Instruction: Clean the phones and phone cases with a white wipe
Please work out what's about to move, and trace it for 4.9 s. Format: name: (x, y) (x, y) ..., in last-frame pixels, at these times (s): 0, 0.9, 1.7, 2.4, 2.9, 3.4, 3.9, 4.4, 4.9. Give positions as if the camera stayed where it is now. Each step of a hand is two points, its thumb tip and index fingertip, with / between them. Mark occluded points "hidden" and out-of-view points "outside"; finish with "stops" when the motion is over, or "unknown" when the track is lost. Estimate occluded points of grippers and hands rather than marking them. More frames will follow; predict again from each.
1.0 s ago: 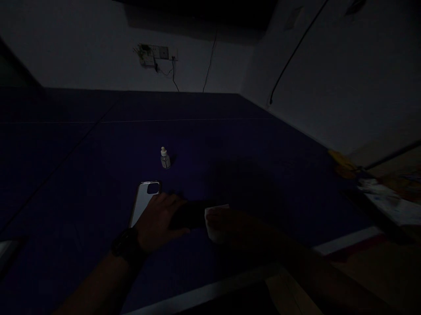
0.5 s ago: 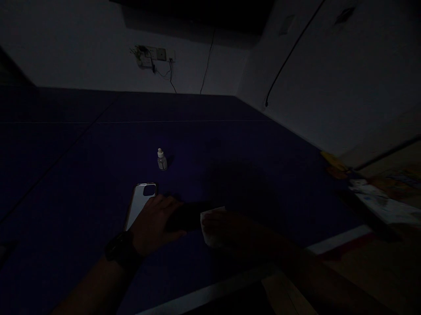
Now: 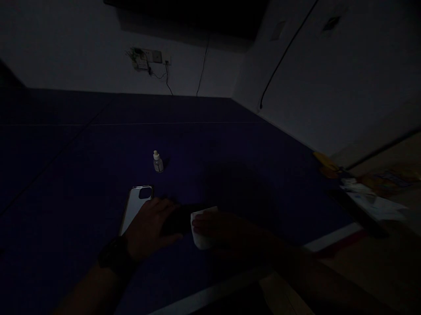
black smartphone: (182, 220) (182, 218) (173, 221) (169, 223) (167, 222) (161, 223) (164, 224) (159, 224) (164, 224)
white wipe: (202, 227) (198, 231) (190, 213) (184, 225) (179, 214) (171, 218) (174, 216) (169, 224) (179, 223)
left hand: (180, 236)/(182, 209) (180, 236)/(183, 209) (172, 240)/(172, 211) (172, 236)/(172, 211) (166, 241)/(168, 211) stops
right hand: (212, 252)/(194, 223) (208, 258)/(189, 231) (198, 236)/(182, 213) (193, 251)/(176, 223) (185, 237)/(170, 213) (174, 247)/(164, 219) (178, 239)/(170, 212) (175, 250)/(165, 220) (185, 243)/(174, 218)

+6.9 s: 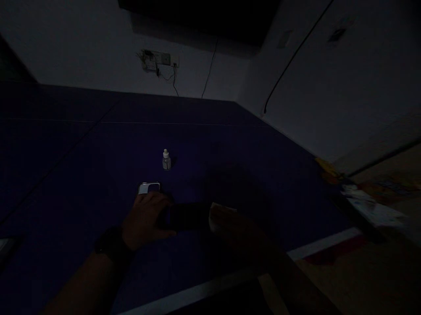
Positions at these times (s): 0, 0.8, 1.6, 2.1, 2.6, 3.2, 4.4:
black smartphone: (187, 217) (186, 215) (179, 216) (170, 218) (169, 220) (183, 216) (185, 212)
white wipe: (218, 217) (217, 215) (194, 218) (183, 225) (182, 227) (204, 213) (212, 202)
right hand: (217, 236)/(205, 217) (209, 239)/(198, 217) (202, 240)/(193, 214) (188, 250)/(180, 220) (192, 244)/(175, 226) (217, 222)/(200, 209) (211, 217)/(205, 206)

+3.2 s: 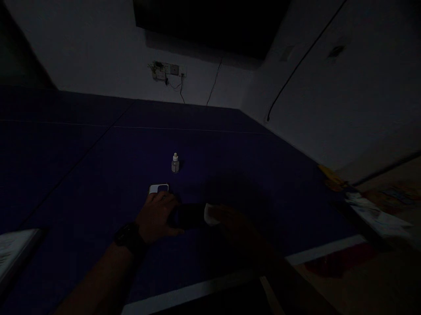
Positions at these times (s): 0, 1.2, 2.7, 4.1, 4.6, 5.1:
black smartphone: (191, 216) (193, 213) (208, 208) (205, 219) (206, 220) (203, 224)
white wipe: (210, 214) (218, 204) (221, 207) (219, 199) (220, 202) (224, 219)
left hand: (182, 232)/(182, 208) (179, 225)/(184, 206) (222, 246)/(223, 193) (222, 242)/(214, 199) (222, 246)/(213, 202) (222, 245)/(217, 205)
right hand: (223, 223)/(208, 210) (217, 219)/(212, 208) (223, 215)/(225, 221) (231, 222)/(215, 207) (230, 220)/(216, 205) (232, 236)/(216, 220)

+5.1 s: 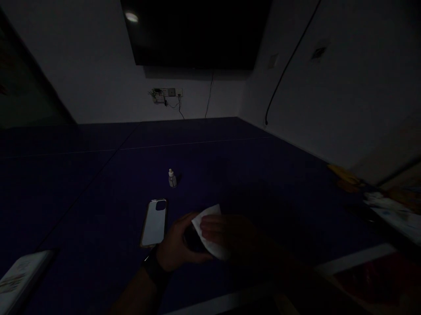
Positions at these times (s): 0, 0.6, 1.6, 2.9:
black smartphone: (195, 238) (197, 234) (198, 213) (189, 223)
white wipe: (209, 231) (206, 218) (220, 205) (195, 251)
left hand: (213, 260)/(208, 217) (213, 262)/(206, 215) (183, 198)/(195, 197) (192, 213)/(193, 210)
right hand: (218, 249)/(201, 232) (217, 242)/(200, 226) (218, 210)/(217, 229) (207, 263)/(190, 252)

